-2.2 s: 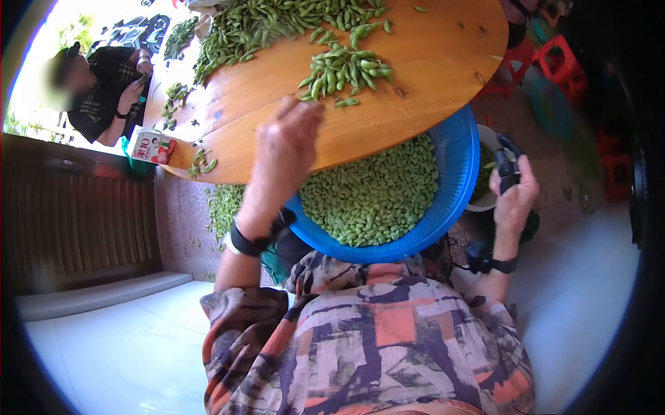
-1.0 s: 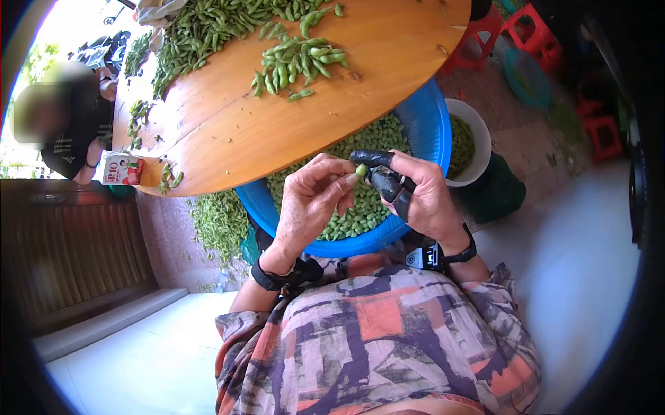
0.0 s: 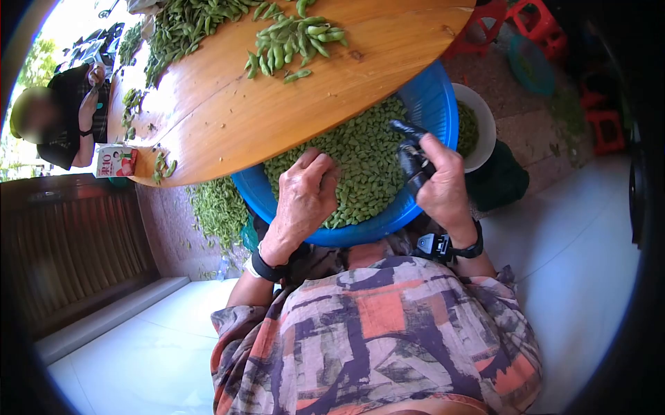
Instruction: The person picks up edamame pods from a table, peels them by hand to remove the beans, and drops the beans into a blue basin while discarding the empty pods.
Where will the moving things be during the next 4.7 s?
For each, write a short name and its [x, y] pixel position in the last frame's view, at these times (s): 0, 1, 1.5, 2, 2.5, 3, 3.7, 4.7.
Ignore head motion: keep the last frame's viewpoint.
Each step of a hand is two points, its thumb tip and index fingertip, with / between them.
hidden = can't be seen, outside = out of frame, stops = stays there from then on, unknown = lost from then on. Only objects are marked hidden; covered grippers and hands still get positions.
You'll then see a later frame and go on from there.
green edamame pod: [367, 166] [371, 150] [378, 169] [429, 141] [469, 119] hidden hidden hidden
green edamame pod: [253, 66] [253, 66] [253, 66] [253, 66] [253, 66] [248, 61] [370, 162] hidden
left hand: [331, 174]/[330, 171] [366, 167]/[356, 159] [363, 179]/[356, 159] [320, 170]/[323, 160] [332, 130]/[334, 122] [241, 72]/[239, 68] [366, 169]/[365, 173] [340, 176]/[341, 173]
right hand: [406, 153]/[401, 126] [393, 167]/[387, 178] [393, 180]/[376, 177] [438, 135]/[432, 113] [492, 108]/[480, 96] [491, 129]/[488, 105] [398, 179]/[380, 164] [411, 157]/[397, 131]

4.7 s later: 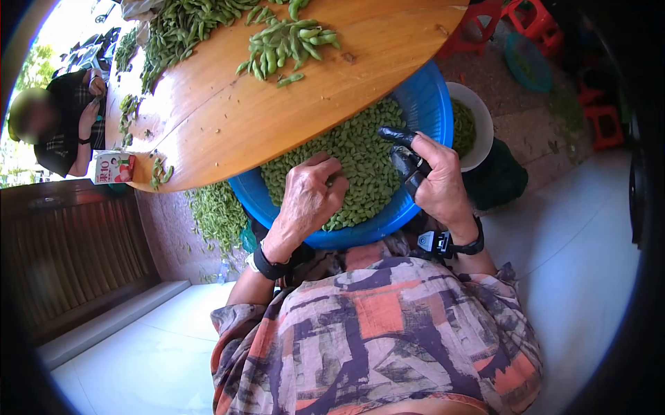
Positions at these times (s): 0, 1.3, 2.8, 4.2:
green edamame pod: [242, 67] [242, 67] [245, 67] [363, 160]
left hand: [336, 179]/[337, 176] [350, 170]/[351, 151] [236, 72]/[234, 63] [359, 161]/[361, 165]
right hand: [407, 159]/[392, 133] [374, 184]/[368, 168] [502, 123]/[503, 109] [387, 182]/[380, 177]

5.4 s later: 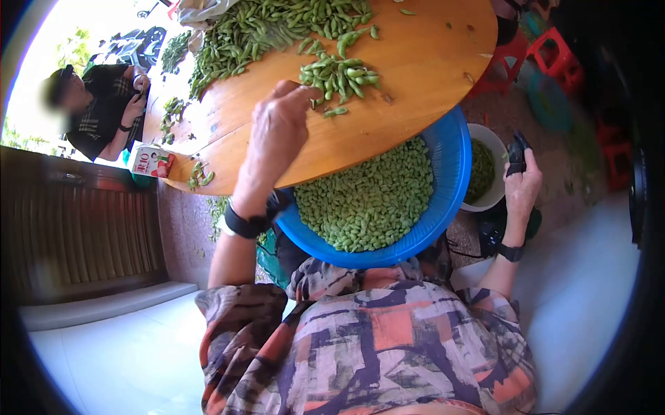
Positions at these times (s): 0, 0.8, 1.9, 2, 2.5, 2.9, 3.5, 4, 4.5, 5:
green edamame pod: hidden [392, 178] [391, 194] [390, 191] [391, 197] [390, 200] [387, 203] [416, 187] [451, 166] hidden
green edamame pod: hidden [314, 91] [314, 91] [314, 91] [314, 91] [314, 91] [314, 91] [314, 91] [314, 91] [348, 121]
left hand: [303, 105]/[317, 95] [388, 184]/[388, 183] [399, 203]/[390, 200] [394, 198]/[389, 201] [392, 198]/[392, 204] [392, 200]/[387, 216] [383, 193]/[388, 208] [382, 204]/[396, 198] [375, 208]/[383, 204] [312, 88]/[305, 90]
right hand: [516, 155]/[516, 141] [415, 192]/[399, 178] [414, 201]/[405, 199] [412, 205]/[401, 201] [403, 193]/[393, 177] [401, 195]/[389, 182] [397, 201]/[385, 179] [397, 204]/[392, 181] [484, 167]/[468, 174] [516, 169]/[518, 153]

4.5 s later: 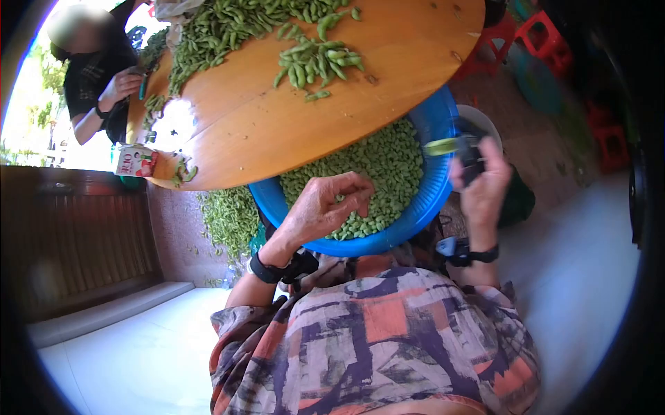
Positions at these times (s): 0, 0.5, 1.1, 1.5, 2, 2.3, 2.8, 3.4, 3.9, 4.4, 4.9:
green edamame pod: [293, 77] [329, 105] [386, 156] [382, 162] [379, 176] [373, 181] [369, 175] [365, 162] hidden hidden hidden
left hand: [362, 194]/[371, 189] [292, 74]/[284, 76] [376, 162]/[381, 158] [378, 174]/[373, 176] [366, 175]/[374, 181] [376, 180]/[371, 175] [366, 176]/[374, 169] [373, 194]/[374, 181] [345, 135]/[335, 98] [259, 125]/[235, 102] [250, 68]/[243, 70]
right hand: [476, 147]/[459, 154] [509, 149]/[511, 132] [419, 165]/[402, 154] [400, 178]/[382, 173] [400, 179]/[390, 188] [385, 194]/[380, 191] [388, 195]/[383, 186] [381, 181]/[378, 166] [500, 166]/[498, 135] [498, 162]/[496, 138] [494, 159]/[493, 140]

